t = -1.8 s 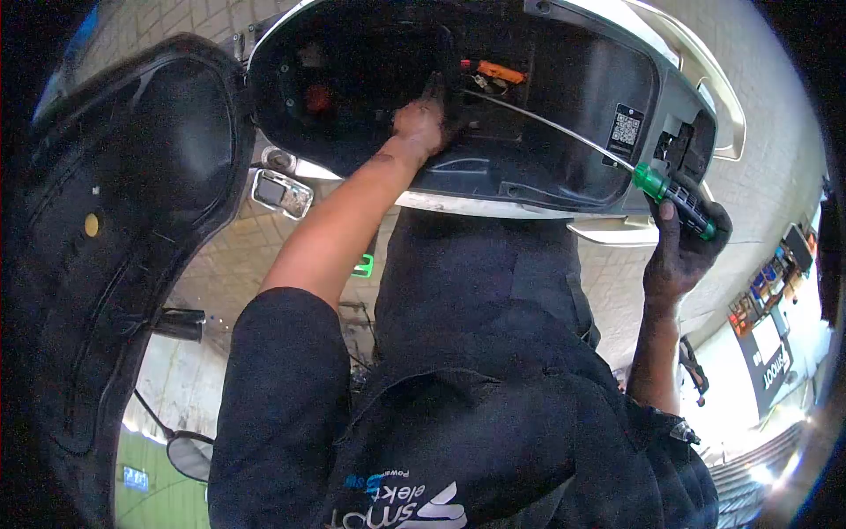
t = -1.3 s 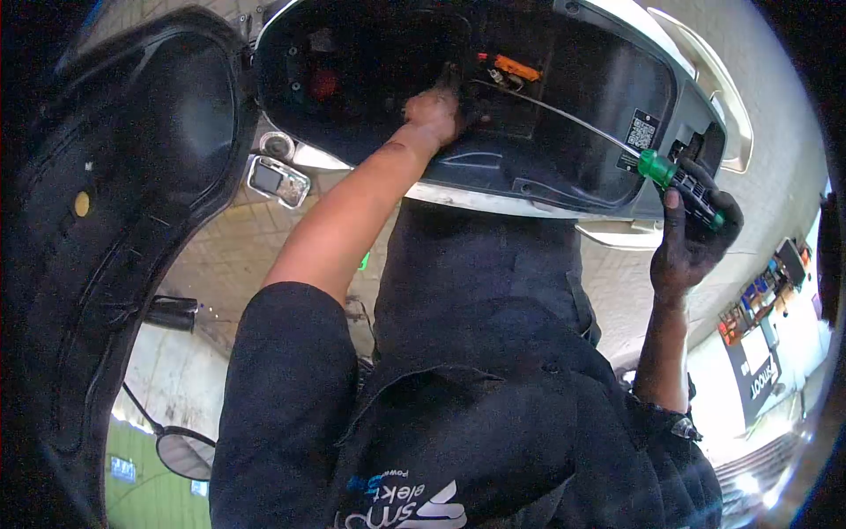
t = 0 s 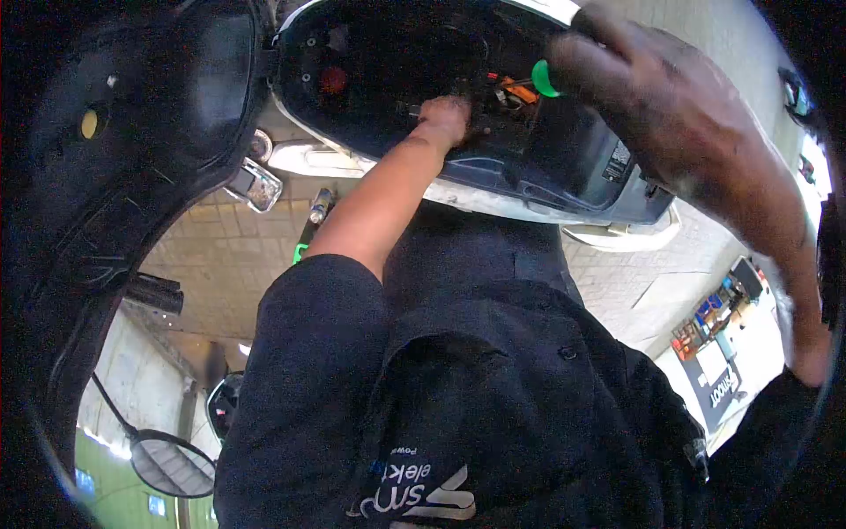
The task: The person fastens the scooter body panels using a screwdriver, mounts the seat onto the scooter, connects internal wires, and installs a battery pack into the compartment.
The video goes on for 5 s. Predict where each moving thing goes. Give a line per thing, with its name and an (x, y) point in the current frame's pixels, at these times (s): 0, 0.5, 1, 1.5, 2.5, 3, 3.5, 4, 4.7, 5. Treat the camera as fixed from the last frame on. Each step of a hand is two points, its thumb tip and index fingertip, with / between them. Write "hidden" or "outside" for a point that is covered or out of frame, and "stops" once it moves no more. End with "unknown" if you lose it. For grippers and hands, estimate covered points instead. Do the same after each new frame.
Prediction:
long green-handled screwdriver: (545, 78) (551, 72) (532, 142) (537, 128) (504, 173) (554, 156) (548, 165) (560, 173) (555, 174) (548, 179)
left hand: (482, 132)/(459, 111) (471, 123)/(461, 112) (465, 116)/(464, 111) (464, 115)/(464, 111) (464, 113)/(465, 109) (461, 113)/(462, 107) (464, 116)/(466, 112) (466, 107)/(468, 100) (469, 108)/(470, 98) (465, 115)/(465, 107)
right hand: (564, 64)/(588, 22) (609, 72)/(619, 45) (595, 161)/(592, 122) (576, 104)/(586, 83) (600, 166)/(563, 147) (615, 156)/(616, 128) (603, 138)/(607, 154) (611, 147)/(611, 128) (622, 186)/(590, 158) (608, 188)/(586, 138)

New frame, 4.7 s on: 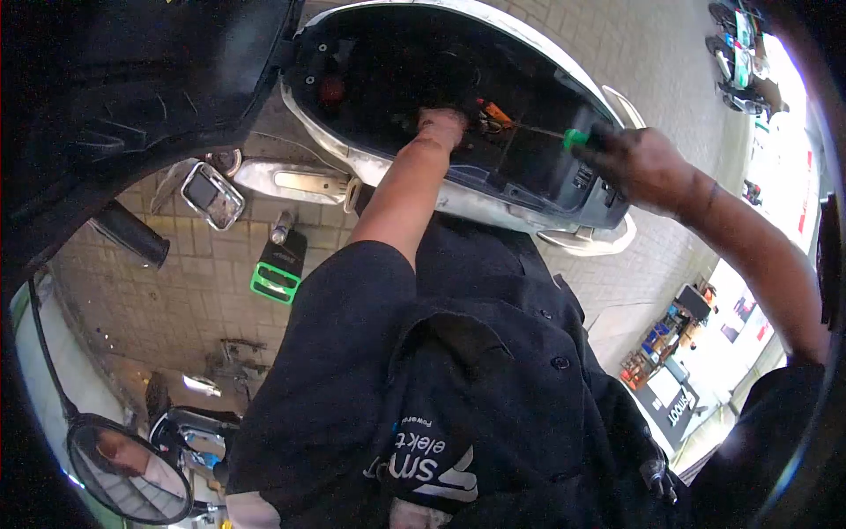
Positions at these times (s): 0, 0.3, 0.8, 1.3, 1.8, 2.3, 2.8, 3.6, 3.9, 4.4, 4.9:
long green-handled screwdriver: (572, 138) (573, 133) (585, 148) (462, 314) (307, 110) (246, 114) stops
black battery pack with green top: (279, 268) (279, 268) (279, 268) (279, 268) (279, 268) (280, 271) (277, 286) (326, 332) (314, 330) (329, 328) (382, 398)
left hand: (457, 126)/(457, 119) (453, 132)/(452, 127) (453, 124)/(451, 121) (311, 286)/(301, 281) (320, 322)/(316, 321) (267, 282)/(264, 290) (265, 290)/(265, 288) (308, 367)/(302, 361) (320, 353)/(314, 348) (373, 381)/(352, 369) (450, 472)/(401, 445)
right hand: (603, 168)/(579, 148) (597, 165)/(580, 128) (605, 155)/(606, 141) (482, 315)/(478, 298) (307, 146)/(311, 138) (302, 215)/(302, 201) (336, 296)/(341, 291) (332, 261)/(330, 268) (321, 271)/(318, 279) (354, 273)/(340, 277) (432, 277)/(411, 283)

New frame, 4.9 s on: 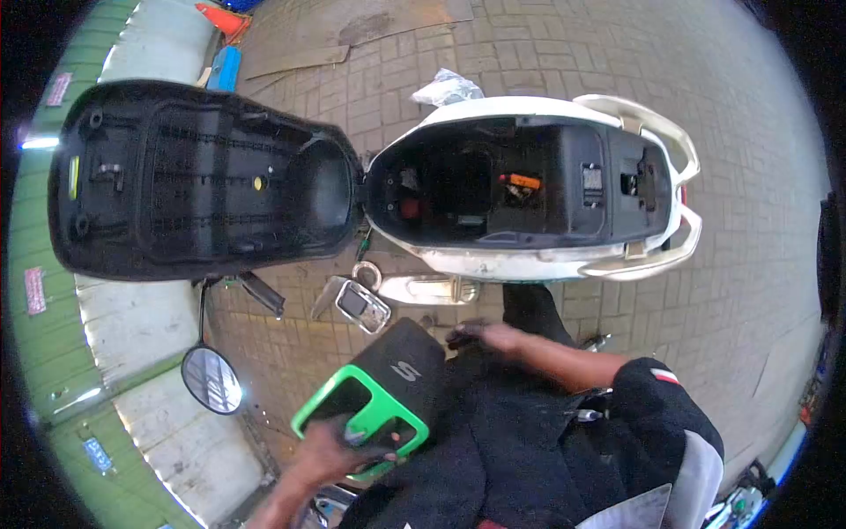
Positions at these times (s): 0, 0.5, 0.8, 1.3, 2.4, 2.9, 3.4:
black battery pack with green top: (377, 391) (413, 183) (448, 154) (458, 170) (457, 187) stops
left hand: (394, 454)/(373, 424) (419, 256)/(395, 225) (452, 193)/(439, 172) (469, 191)/(453, 174) (461, 207)/(455, 179) (447, 208)/(442, 176) (460, 221)/(453, 176)
right hand: (461, 324)/(455, 334) (707, 200)/(722, 193) (712, 328)/(722, 323) (663, 371)/(661, 375) (658, 386)/(658, 390) (666, 357)/(666, 361) (674, 357)/(675, 355)

